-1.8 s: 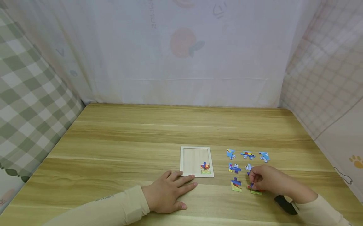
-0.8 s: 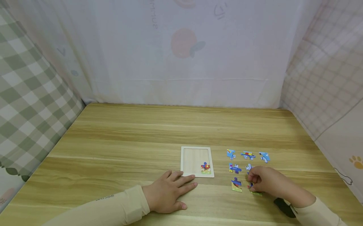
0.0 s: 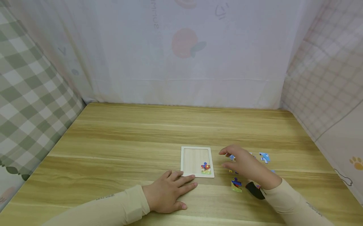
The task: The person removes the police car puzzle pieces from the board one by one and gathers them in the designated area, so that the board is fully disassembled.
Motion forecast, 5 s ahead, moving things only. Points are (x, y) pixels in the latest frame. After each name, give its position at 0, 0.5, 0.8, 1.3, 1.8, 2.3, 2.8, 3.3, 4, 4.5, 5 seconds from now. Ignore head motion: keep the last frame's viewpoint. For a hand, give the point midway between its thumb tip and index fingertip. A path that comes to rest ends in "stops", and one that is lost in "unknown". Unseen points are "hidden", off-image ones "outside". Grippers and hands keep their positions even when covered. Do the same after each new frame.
blue, red and yellow puzzle corner piece: (206, 168) (206, 168) (206, 168) (206, 167) (206, 168) (206, 168) (206, 168) (221, 159) (252, 164) (262, 175) (274, 185)
right hand: (225, 161) (213, 164) (209, 168) (208, 172) (208, 173) (209, 171) (209, 169) (225, 161) (254, 163) (266, 175) (276, 185)

